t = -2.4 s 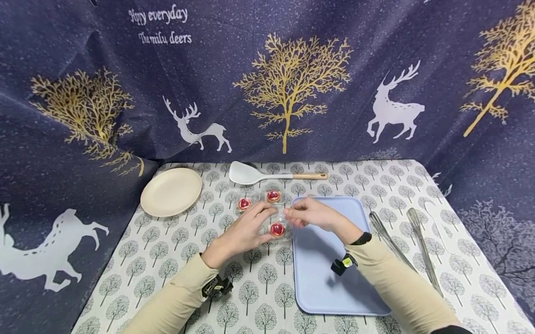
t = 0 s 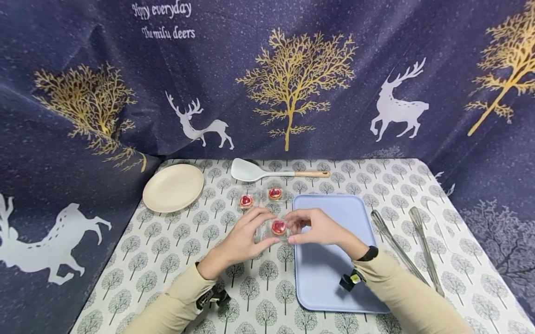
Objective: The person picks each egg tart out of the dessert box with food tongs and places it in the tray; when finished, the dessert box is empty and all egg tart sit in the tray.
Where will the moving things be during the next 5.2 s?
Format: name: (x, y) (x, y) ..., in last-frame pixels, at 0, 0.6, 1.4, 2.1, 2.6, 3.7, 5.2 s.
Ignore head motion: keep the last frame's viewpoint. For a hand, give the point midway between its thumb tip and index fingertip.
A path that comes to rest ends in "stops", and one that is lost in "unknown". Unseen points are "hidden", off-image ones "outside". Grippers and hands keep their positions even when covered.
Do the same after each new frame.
clear plastic dome lid: (281, 230) (283, 237) (278, 246) (279, 250) stops
left hand: (277, 229) (277, 235) (274, 247) (276, 251) (275, 253) (275, 253) (270, 222)
right hand: (286, 231) (285, 239) (282, 249) (280, 253) (280, 255) (281, 256) (282, 214)

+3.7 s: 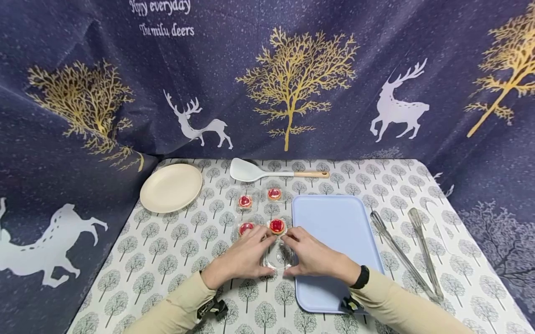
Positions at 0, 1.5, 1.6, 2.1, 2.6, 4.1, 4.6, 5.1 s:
left hand: (275, 254) (270, 223) (269, 220) (268, 208) (268, 199) (269, 193) stops
right hand: (280, 258) (282, 214) (282, 212) (283, 199) (286, 191) (282, 184) stops

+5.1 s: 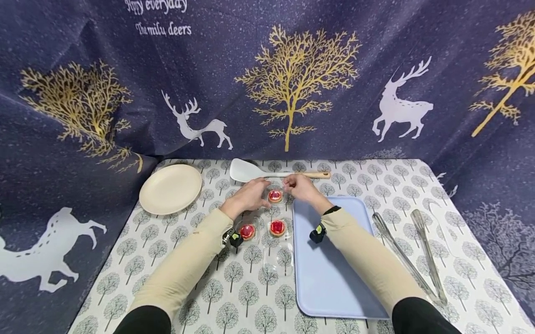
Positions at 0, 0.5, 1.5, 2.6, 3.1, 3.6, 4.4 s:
left hand: (270, 195) (271, 196) (271, 196) (272, 196) (273, 196) (274, 200) (274, 207)
right hand: (282, 187) (285, 191) (285, 192) (284, 187) (284, 186) (288, 191) (285, 205)

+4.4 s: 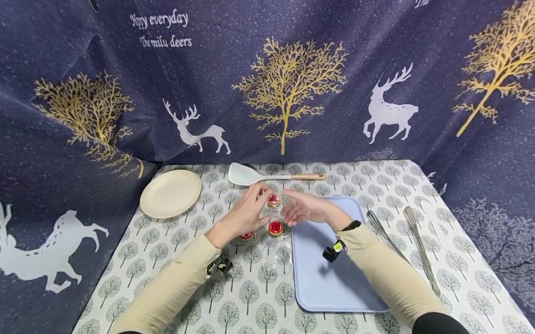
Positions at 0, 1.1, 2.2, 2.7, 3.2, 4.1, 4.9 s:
clear plastic dome lid: (276, 203) (277, 215) (278, 224) (279, 234) (279, 245) (279, 268) (279, 283)
left hand: (271, 206) (274, 215) (271, 222) (271, 228) (272, 242) (274, 270) (274, 285)
right hand: (281, 204) (282, 216) (284, 224) (283, 234) (283, 249) (282, 273) (282, 287)

